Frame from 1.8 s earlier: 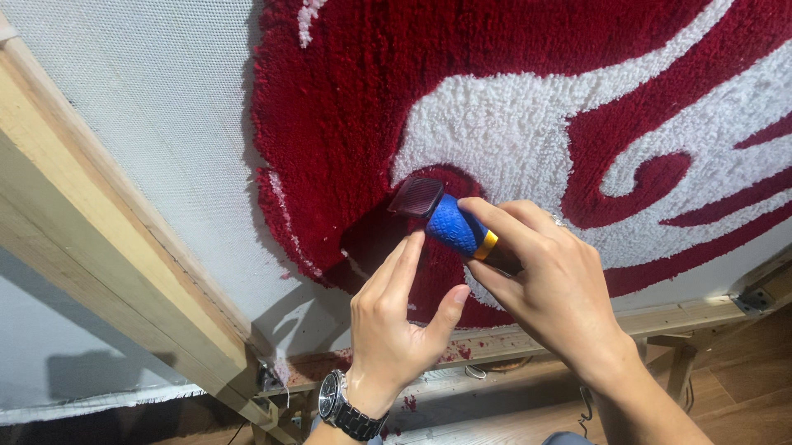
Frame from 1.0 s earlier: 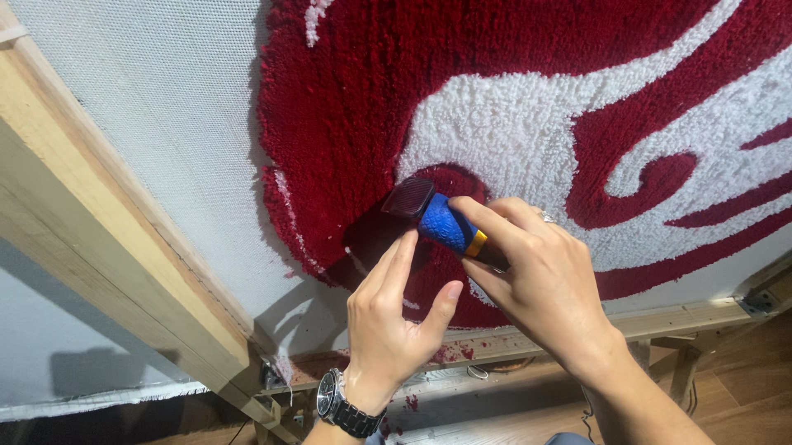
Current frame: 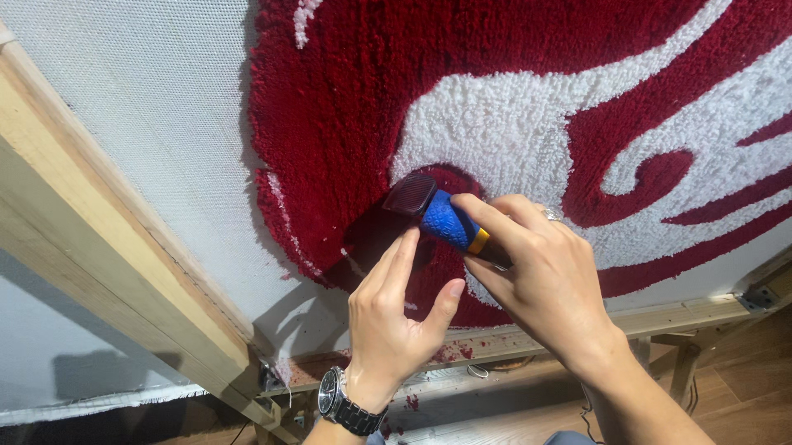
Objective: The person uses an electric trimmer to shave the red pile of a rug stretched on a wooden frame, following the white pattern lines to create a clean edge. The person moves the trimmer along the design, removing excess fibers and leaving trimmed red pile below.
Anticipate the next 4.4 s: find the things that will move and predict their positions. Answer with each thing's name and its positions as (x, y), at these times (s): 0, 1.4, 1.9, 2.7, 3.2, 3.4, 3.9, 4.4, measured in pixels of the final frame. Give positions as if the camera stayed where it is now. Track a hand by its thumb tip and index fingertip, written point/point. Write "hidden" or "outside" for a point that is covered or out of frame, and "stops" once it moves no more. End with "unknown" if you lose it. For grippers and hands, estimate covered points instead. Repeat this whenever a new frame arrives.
electric trimmer with blue grip and brown handle: (473, 237) (408, 294) (380, 285) (386, 273) (391, 269) (396, 270) (401, 277) (398, 283)
left hand: (455, 283)/(415, 230) (442, 363)/(407, 274) (371, 405)/(382, 286) (357, 397)/(389, 267) (357, 389)/(391, 266) (361, 393)/(394, 271) (386, 333)/(395, 253) (371, 284)/(380, 238)
right hand: (466, 261)/(459, 200) (416, 282)/(394, 277) (406, 265)/(382, 277) (412, 250)/(386, 258) (417, 247)/(391, 253) (422, 251)/(398, 254) (429, 256)/(396, 250) (425, 261)/(383, 263)

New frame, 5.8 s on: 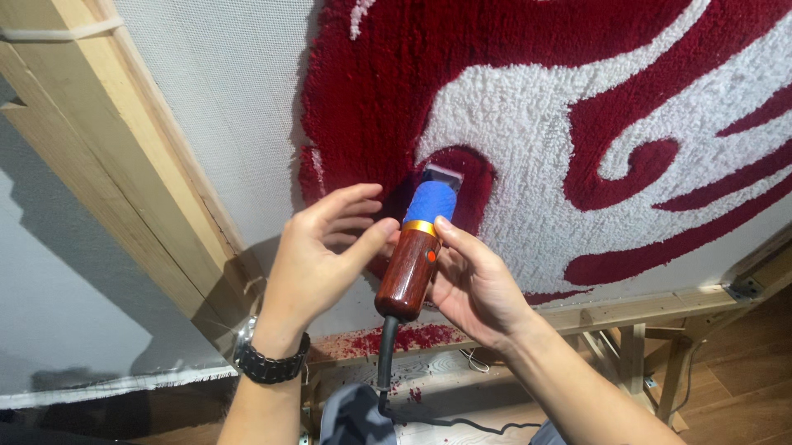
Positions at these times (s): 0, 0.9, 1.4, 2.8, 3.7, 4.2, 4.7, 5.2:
electric trimmer with blue grip and brown handle: (417, 239) (411, 232) (414, 228) (432, 220) (439, 235) (438, 225) (444, 219) (448, 224)
left hand: (392, 227)/(383, 189) (400, 225)/(410, 202) (405, 222)/(413, 198) (422, 214)/(430, 190) (429, 225)/(434, 203) (432, 217)/(436, 195) (440, 214)/(443, 188) (443, 220)/(443, 193)
right hand: (439, 222)/(408, 228) (431, 216)/(407, 219) (433, 214)/(411, 216) (450, 206)/(430, 208) (456, 221)/(435, 224) (455, 210)/(423, 212) (463, 205)/(438, 207) (467, 209)/(432, 212)

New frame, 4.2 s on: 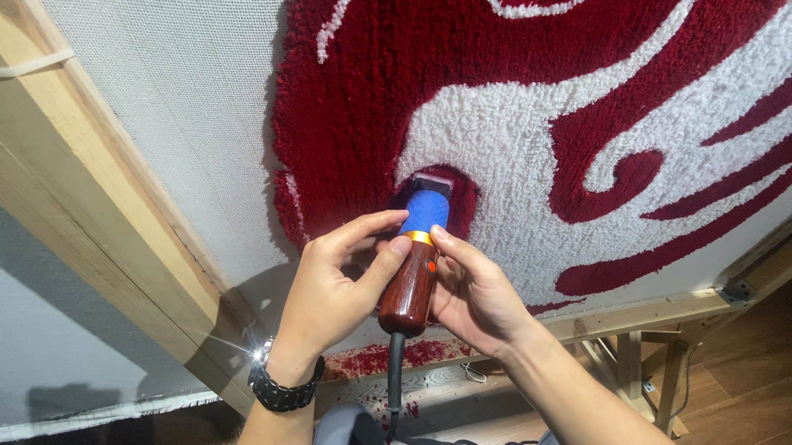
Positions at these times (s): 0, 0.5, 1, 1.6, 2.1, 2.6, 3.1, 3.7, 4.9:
electric trimmer with blue grip and brown handle: (416, 250) (422, 243) (426, 248) (433, 242) (442, 242) (445, 243) (455, 241) (486, 284) (538, 240)
left hand: (407, 244)/(412, 219) (415, 241)/(419, 212) (418, 248)/(419, 217) (426, 240)/(425, 210) (435, 240)/(435, 210) (436, 241)/(435, 211) (445, 242)/(444, 211) (474, 270)/(470, 238) (520, 224)/(528, 199)
right hand: (435, 232)/(403, 234) (442, 227)/(417, 229) (447, 231)/(412, 234) (452, 225)/(415, 229) (463, 224)/(420, 230) (463, 226)/(417, 230) (474, 225)/(426, 230) (495, 272)/(460, 262) (516, 255)/(525, 200)

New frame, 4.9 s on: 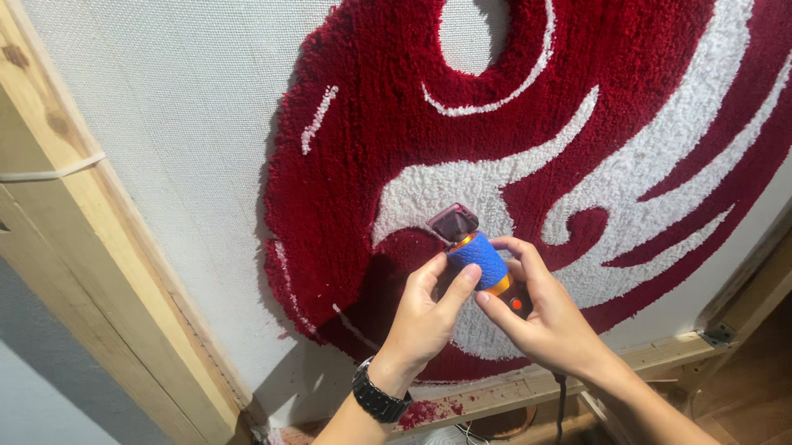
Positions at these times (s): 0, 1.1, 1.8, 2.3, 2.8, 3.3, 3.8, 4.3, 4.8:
electric trimmer with blue grip and brown handle: (495, 282) (457, 287) (381, 301) (367, 291) (369, 290) (372, 289) (374, 295) (382, 306) (387, 299)
left hand: (476, 269)/(484, 248) (439, 274)/(429, 251) (366, 262)/(377, 266) (353, 255)/(366, 267) (354, 256)/(367, 266) (355, 255)/(367, 264) (356, 258)/(368, 265) (364, 268)/(377, 272) (366, 264)/(375, 269)
right hand: (479, 296)/(483, 249) (448, 292)/(432, 270) (380, 285)/(376, 304) (368, 270)/(362, 306) (369, 270)/(363, 305) (370, 271)/(368, 299) (370, 276)/(365, 303) (379, 290)/(370, 307) (381, 284)/(377, 302)

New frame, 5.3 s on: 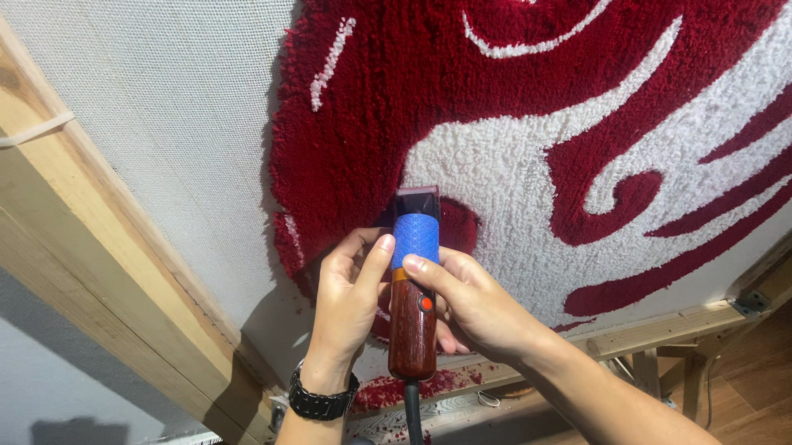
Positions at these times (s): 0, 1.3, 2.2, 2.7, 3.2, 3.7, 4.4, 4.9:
electric trimmer with blue grip and brown handle: (415, 281) (419, 280) (421, 271) (423, 268) (426, 264) (432, 260) (439, 251) (460, 264)
left hand: (389, 239)/(397, 243) (393, 238)/(404, 232) (393, 231)/(402, 224) (395, 228)/(406, 219) (395, 224)/(402, 214) (397, 223)/(405, 213) (398, 215)/(407, 209) (412, 229)/(417, 219)
right hand: (407, 262)/(405, 283) (406, 262)/(401, 278) (405, 254)/(404, 271) (407, 251)/(403, 264) (411, 249)/(410, 262) (415, 247)/(404, 243) (416, 231)/(411, 242) (442, 256)/(431, 251)

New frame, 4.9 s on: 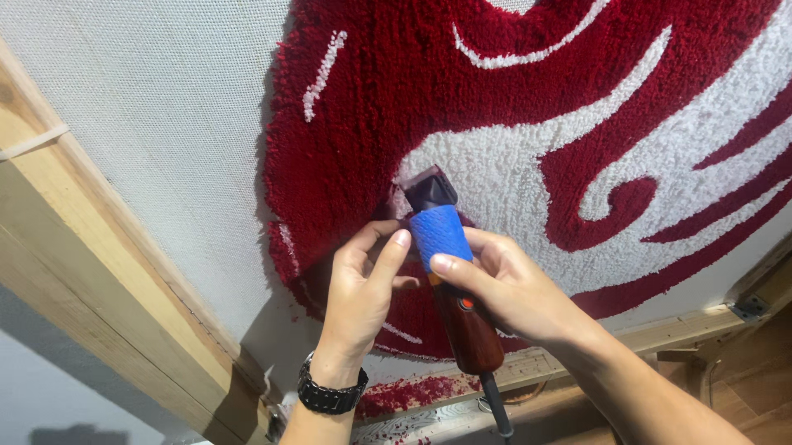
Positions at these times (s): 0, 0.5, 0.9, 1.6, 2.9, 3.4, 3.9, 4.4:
electric trimmer with blue grip and brown handle: (453, 271) (445, 272) (443, 260) (451, 252) (460, 243) (461, 243) (456, 241) (452, 249)
left hand: (405, 236)/(410, 226) (408, 242)/(418, 231) (405, 233)/(410, 220) (407, 228)/(413, 217) (414, 222)/(418, 205) (418, 219)/(425, 204) (412, 218)/(419, 207) (413, 224)/(418, 208)
right hand: (435, 263)/(424, 258) (429, 258)/(410, 266) (431, 242)/(420, 259) (434, 236)/(426, 261) (444, 228)/(440, 254) (445, 228)/(439, 253) (437, 227)/(433, 250) (443, 233)/(429, 250)

